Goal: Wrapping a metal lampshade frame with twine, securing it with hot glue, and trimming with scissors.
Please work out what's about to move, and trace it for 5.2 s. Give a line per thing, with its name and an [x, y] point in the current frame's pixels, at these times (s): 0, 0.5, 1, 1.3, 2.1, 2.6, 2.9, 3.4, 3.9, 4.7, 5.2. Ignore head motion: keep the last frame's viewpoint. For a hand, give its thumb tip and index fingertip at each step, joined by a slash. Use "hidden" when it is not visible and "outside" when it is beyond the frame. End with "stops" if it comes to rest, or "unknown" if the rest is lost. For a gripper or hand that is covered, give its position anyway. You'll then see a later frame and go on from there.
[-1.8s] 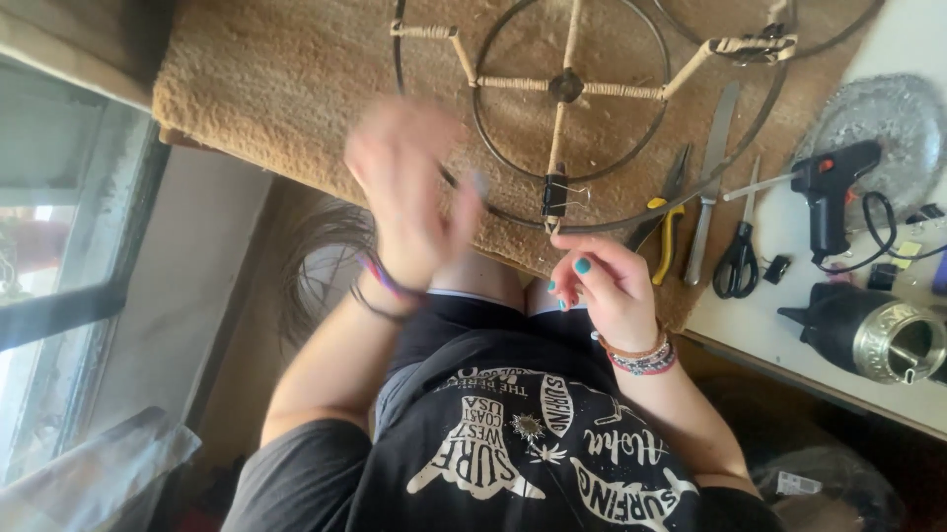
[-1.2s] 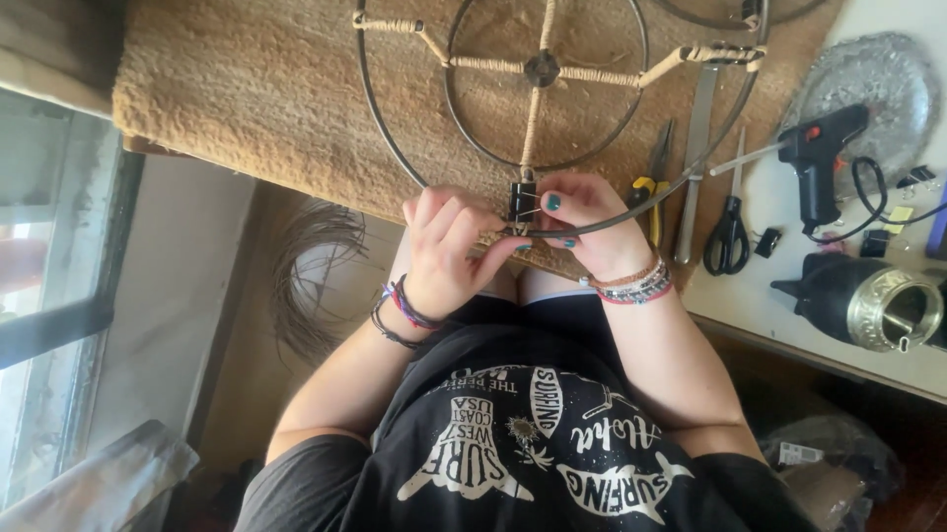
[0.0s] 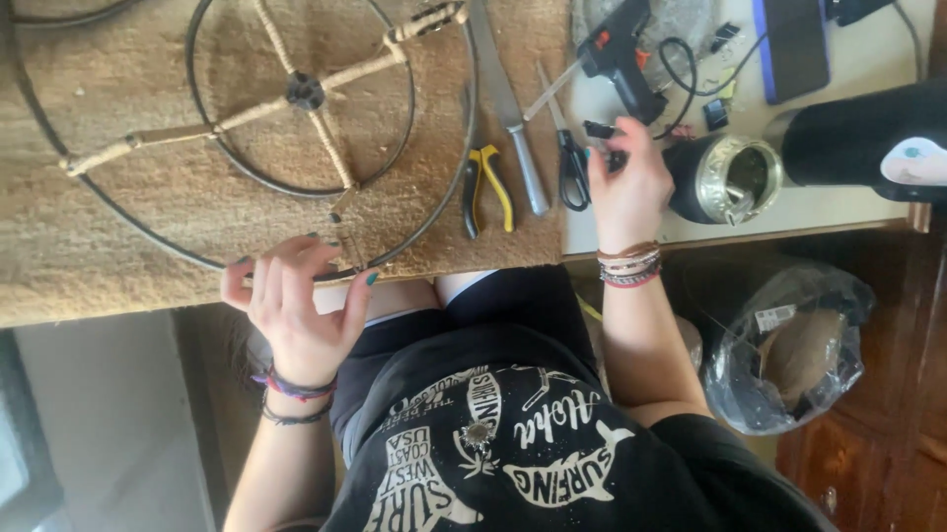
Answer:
twine-wrapped metal lampshade frame: [305, 92] [276, 117] [261, 125] [267, 128] [272, 131] [283, 122] [285, 123] [293, 121] [293, 123] [303, 113] [322, 103]
left hand: [385, 268]/[342, 247] [370, 275]/[338, 252] [358, 277]/[329, 257] [365, 271]/[334, 273] [345, 288]/[314, 287] [369, 291]/[324, 277] [365, 283]/[334, 271] [360, 283]/[331, 269] [360, 281]/[333, 270] [363, 276]/[334, 272] [362, 271]/[335, 275]
right hand: [592, 149]/[619, 120] [389, 255]/[389, 244] [365, 246]/[373, 240] [349, 249]/[347, 244] [350, 270]/[341, 264] [354, 260]/[347, 257] [348, 255]/[349, 253] [344, 250]/[335, 245] [336, 257]/[330, 256] [410, 204]/[393, 194] [555, 193]/[558, 166]

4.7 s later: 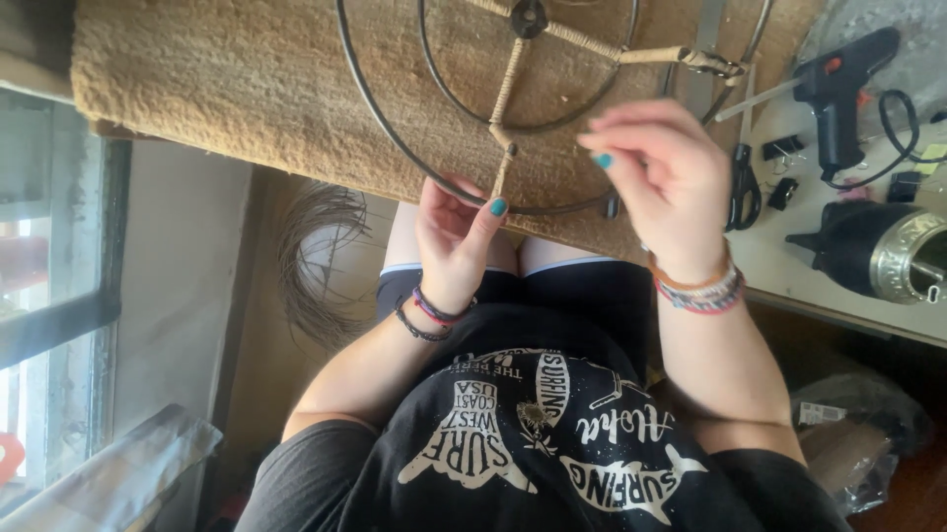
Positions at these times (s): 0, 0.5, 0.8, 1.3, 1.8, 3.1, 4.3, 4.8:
black-handled scissors: [743, 168] [757, 161] [740, 168] [779, 253] [610, 226] [550, 202] [731, 168] [734, 155]
left hand: [502, 208]/[477, 194] [497, 204]/[471, 197] [497, 204]/[471, 198] [500, 215]/[486, 191] [505, 215]/[491, 191] [507, 217]/[499, 196] [523, 197]/[488, 199] [524, 207]/[491, 202]
right hand: [594, 154]/[591, 137] [713, 202]/[735, 177] [725, 215]/[760, 184] [788, 300]/[819, 264] [647, 269]/[635, 216] [575, 249]/[575, 190] [714, 202]/[731, 190] [613, 215]/[666, 157]

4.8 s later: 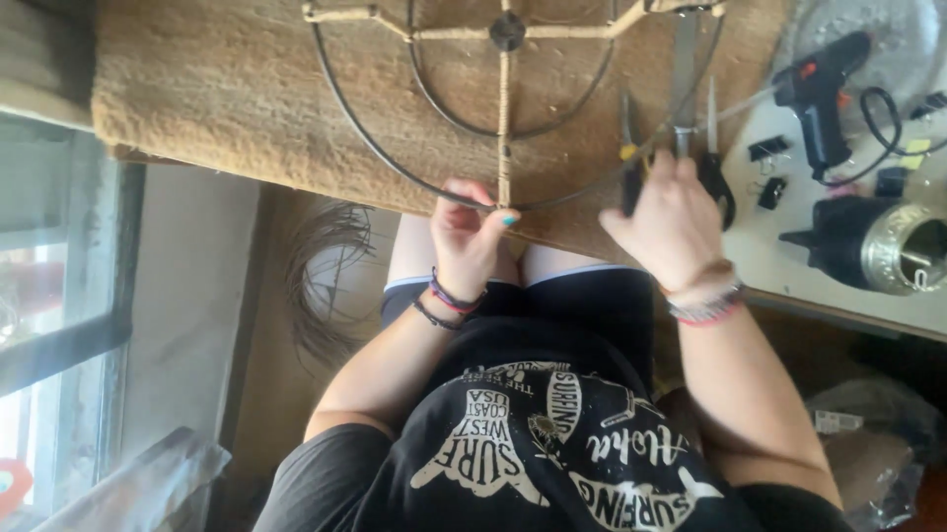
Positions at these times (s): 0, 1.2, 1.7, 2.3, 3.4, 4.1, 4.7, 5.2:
twine-wrapped metal lampshade frame: [507, 31] [524, 36] [522, 38] [525, 40] [543, 31] [528, 34] stops
yellow and black pliers: [632, 154] [613, 206] [610, 211] [608, 213] [676, 185] [627, 170] stops
black mate cup with silver rim: [879, 245] [879, 245] [879, 245] [879, 245] [879, 245] [879, 245] [876, 281] [940, 263]
left hand: [521, 211]/[490, 208] [541, 229]/[513, 211] [536, 228]/[513, 211] [538, 229]/[517, 211] [543, 227]/[514, 218] [510, 220]/[477, 214] [503, 192]/[473, 142] [528, 206]/[502, 158]
right hand: [613, 218]/[663, 159] [669, 189]/[657, 177] [653, 197]/[643, 176] [649, 196]/[652, 198] [646, 214]/[691, 201] [768, 296]/[792, 312] [804, 275]/[942, 302] [761, 225]/[777, 202]

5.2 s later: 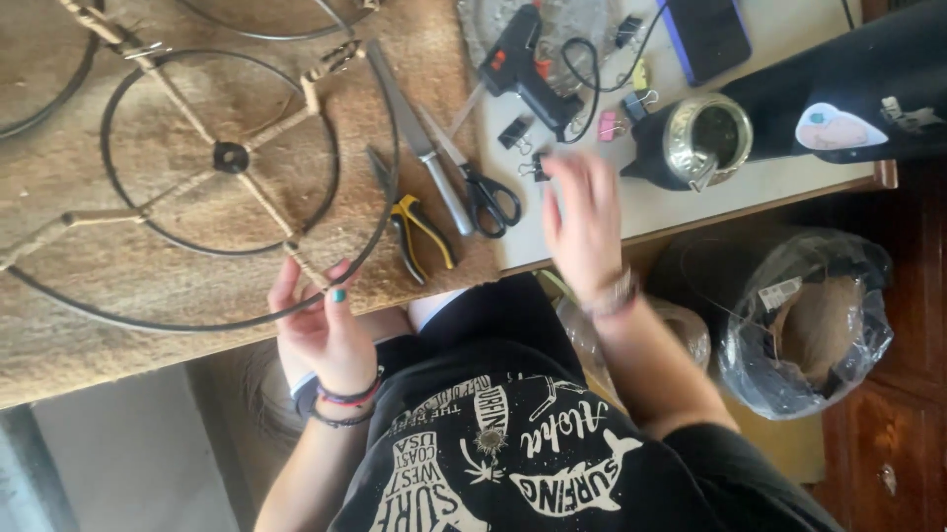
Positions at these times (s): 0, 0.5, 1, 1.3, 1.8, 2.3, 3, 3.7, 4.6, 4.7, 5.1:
twine-wrapped metal lampshade frame: [229, 157] [236, 155] [242, 151] [242, 154] [238, 162] [238, 168] [209, 186] [210, 193] [225, 184] stops
black hot glue gun: [518, 65] [538, 43] [546, 4] [547, 17] [483, 87] [303, 276] [345, 327] [371, 329] [387, 281] [391, 278] [399, 276]
left hand: [338, 286]/[290, 261] [339, 298]/[296, 286] [347, 300]/[313, 299] [348, 303]/[313, 306] [348, 304]/[316, 310] [353, 304]/[331, 303] [333, 318]/[319, 309] [332, 323]/[320, 313] [347, 331]/[330, 327] stops
right hand: [548, 185]/[540, 165] [571, 77]/[571, 57] [568, 42]/[577, 13] [575, 39]/[580, 30] [493, 158]/[499, 140] [326, 304]/[320, 287] [323, 320]/[356, 300] [357, 330]/[386, 318] [432, 293]/[411, 243] [435, 291]/[414, 239] [439, 291]/[428, 256]

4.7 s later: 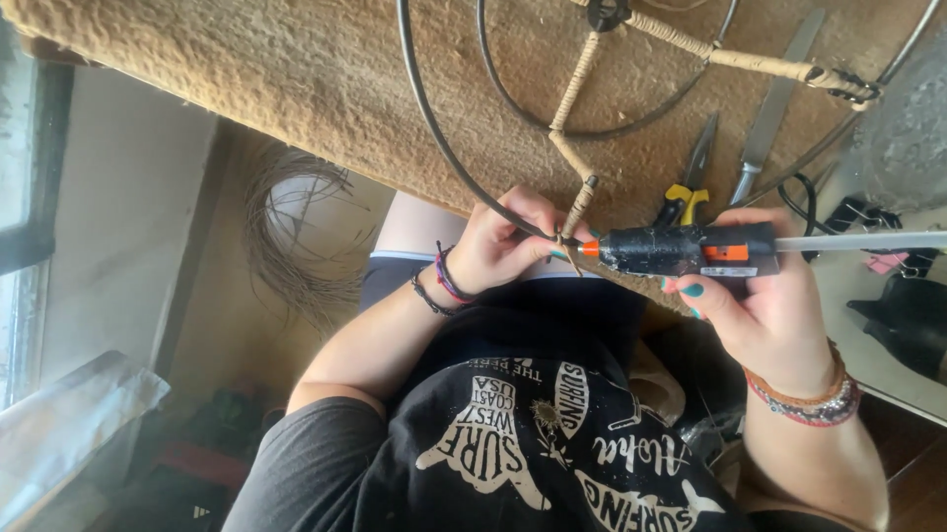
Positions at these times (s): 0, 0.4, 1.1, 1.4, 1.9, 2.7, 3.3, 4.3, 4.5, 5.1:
black hot glue gun: [688, 251] [682, 252] [682, 254] [682, 255] [688, 261] [691, 271] [689, 274] [691, 276] [683, 282] [895, 199]
left hand: [558, 249]/[546, 231] [557, 248]/[544, 232] [557, 248]/[545, 230] [557, 248]/[544, 230] [557, 248]/[541, 231] [558, 248]/[542, 231] [558, 248]/[541, 231] [558, 249]/[543, 230] [558, 249]/[545, 228] [548, 233]/[526, 217]
right hand: [685, 286]/[716, 227] [677, 285]/[694, 247] [680, 286]/[704, 234] [678, 286]/[700, 234] [683, 292]/[709, 236] [686, 300]/[712, 246] [683, 308]/[704, 269] [688, 310]/[707, 265] [682, 316]/[707, 259] [842, 241]/[935, 213]

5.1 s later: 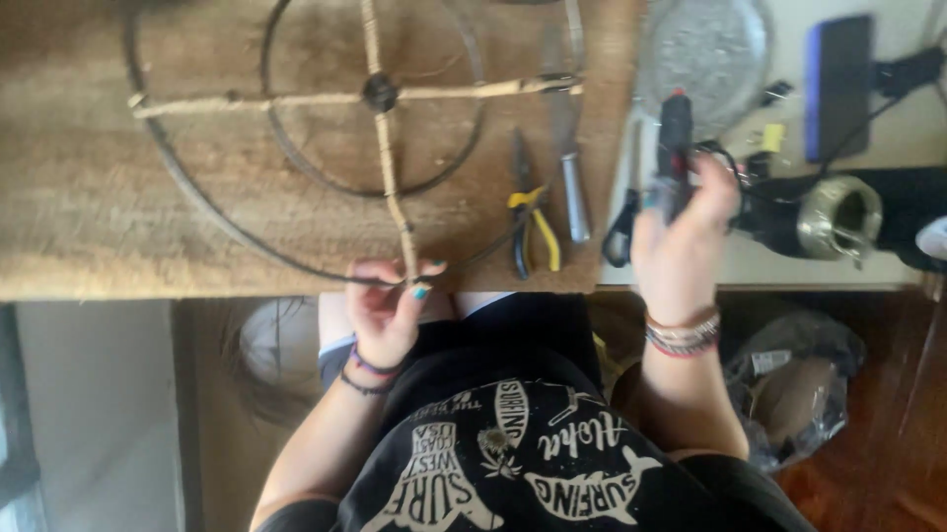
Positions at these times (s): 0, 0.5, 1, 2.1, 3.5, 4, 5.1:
twine-wrapped metal lampshade frame: [379, 93] [387, 85] [371, 87] [382, 121] [392, 129] [387, 123] [379, 121]
black hot glue gun: [675, 151] [693, 104] [652, 124] stops
left hand: [423, 288]/[398, 283] [432, 280]/[404, 277] [437, 271]/[410, 260] [431, 278]/[412, 270] [437, 283]/[410, 275] [404, 320]/[384, 320] [393, 272]/[401, 245]
right hand: [659, 198]/[701, 153] [671, 163]/[697, 114] [459, 294]/[430, 284] [473, 291]/[420, 269] [468, 284]/[429, 265] [461, 277]/[434, 271] [466, 276]/[429, 268]

